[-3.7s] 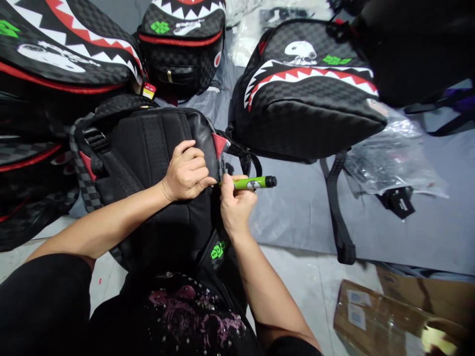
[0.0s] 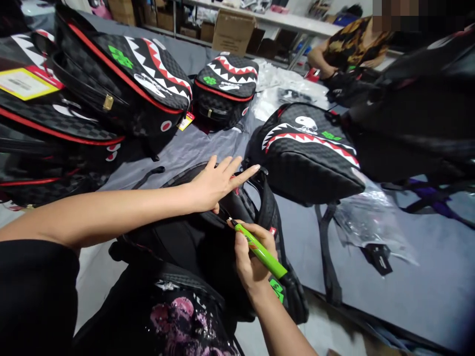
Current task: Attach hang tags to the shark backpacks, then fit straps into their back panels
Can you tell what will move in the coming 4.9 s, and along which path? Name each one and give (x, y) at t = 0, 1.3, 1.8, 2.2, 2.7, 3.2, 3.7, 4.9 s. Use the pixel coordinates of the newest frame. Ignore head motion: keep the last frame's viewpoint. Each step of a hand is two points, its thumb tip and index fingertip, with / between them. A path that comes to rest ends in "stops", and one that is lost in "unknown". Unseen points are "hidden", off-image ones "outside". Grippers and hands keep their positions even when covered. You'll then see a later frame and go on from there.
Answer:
green pen-shaped tool with black cap: (260, 250) (243, 218) (242, 218) (240, 217) (242, 218) (240, 215) stops
black checkered shark backpack: (212, 242) (208, 235) (208, 236) (207, 235) (205, 233) (203, 230) (200, 232) (199, 232)
left hand: (219, 206)/(257, 166) (225, 197)/(250, 166) (226, 193)/(250, 167) (229, 190)/(249, 167) (228, 190)/(249, 167) stops
right hand: (237, 233)/(242, 224) (235, 218)/(227, 210) (237, 218)/(223, 209) (238, 217)/(221, 209) (237, 217)/(224, 209) (235, 216)/(225, 208) (233, 212)/(229, 206) (229, 210)/(227, 203)

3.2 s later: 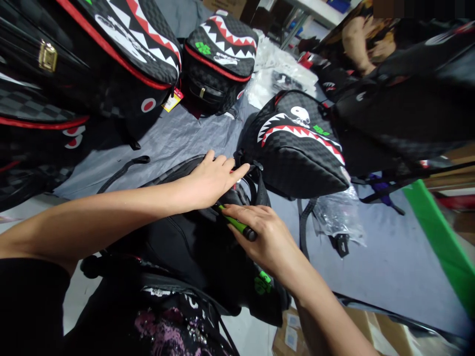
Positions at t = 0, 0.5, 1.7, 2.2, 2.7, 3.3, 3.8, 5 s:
green pen-shaped tool with black cap: (237, 223) (236, 222) (236, 221) (228, 224) (223, 219) (216, 218) (219, 221) (216, 212)
black checkered shark backpack: (194, 237) (190, 239) (189, 240) (199, 246) (207, 251) (211, 254) (211, 257) (204, 246)
left hand: (223, 187)/(247, 165) (222, 189)/(247, 165) (221, 187)/(246, 164) (200, 201)/(236, 153) (192, 189)/(233, 156) (189, 185)/(232, 156) (186, 184)/(224, 150) (186, 181)/(223, 153)
right hand: (232, 224)/(220, 214) (229, 220)/(225, 212) (225, 218)/(223, 209) (221, 222)/(217, 210) (216, 219)/(213, 207) (210, 216)/(207, 203) (213, 218)/(209, 205) (208, 210)/(199, 196)

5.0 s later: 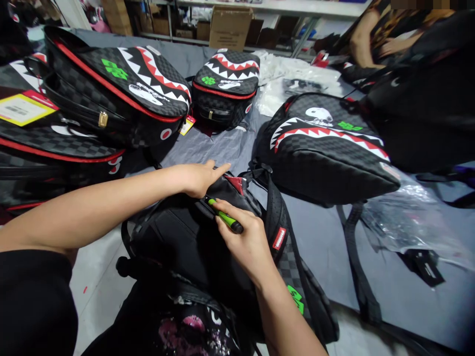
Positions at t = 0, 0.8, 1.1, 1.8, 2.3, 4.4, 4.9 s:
black checkered shark backpack: (219, 252) (217, 251) (216, 249) (216, 250) (213, 247) (211, 229) (208, 223)

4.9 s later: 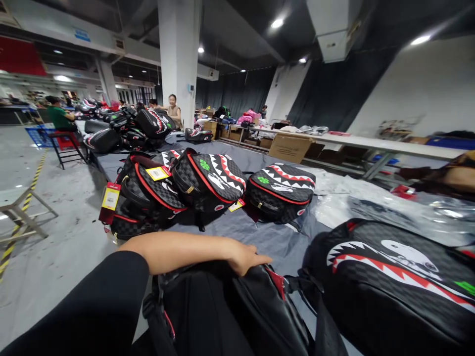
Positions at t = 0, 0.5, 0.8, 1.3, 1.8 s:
green pen-shaped tool with black cap: hidden hidden (296, 320) (304, 301) (262, 304)
black checkered shark backpack: (234, 316) (234, 327) (231, 333) outside (228, 310)
left hand: (239, 273)/(273, 260) (237, 278)/(273, 262) (233, 269)/(271, 260) (233, 272)/(272, 260) (230, 290)/(240, 244)

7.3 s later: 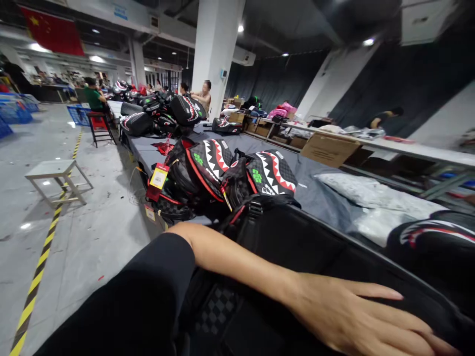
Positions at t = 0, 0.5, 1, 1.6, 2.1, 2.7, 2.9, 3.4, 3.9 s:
black checkered shark backpack: (319, 287) (323, 296) (297, 321) (294, 292) (308, 296) (310, 296) (311, 297) (316, 295) (316, 300)

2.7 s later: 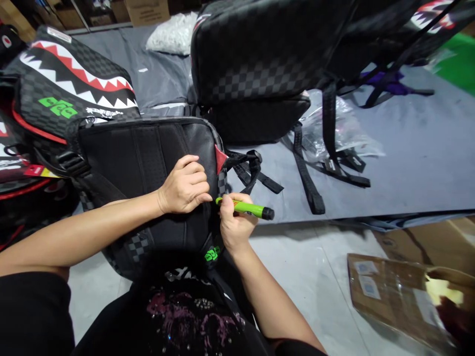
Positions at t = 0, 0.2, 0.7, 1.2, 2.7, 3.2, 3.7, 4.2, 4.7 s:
green pen-shaped tool with black cap: (247, 208) (245, 207) (244, 199) (210, 205) (279, 175) (248, 203) (242, 194) (242, 192) (244, 189)
left hand: (212, 200)/(202, 194) (211, 198)/(203, 193) (210, 198)/(202, 193) (204, 196)/(204, 189) (217, 194)/(213, 183) (211, 200)/(203, 191) stops
right hand: (224, 195)/(223, 199) (222, 194)/(222, 199) (222, 191)/(221, 199) (220, 199)/(206, 193) (257, 163)/(242, 167) (226, 189)/(222, 196) (220, 185)/(217, 195) stops

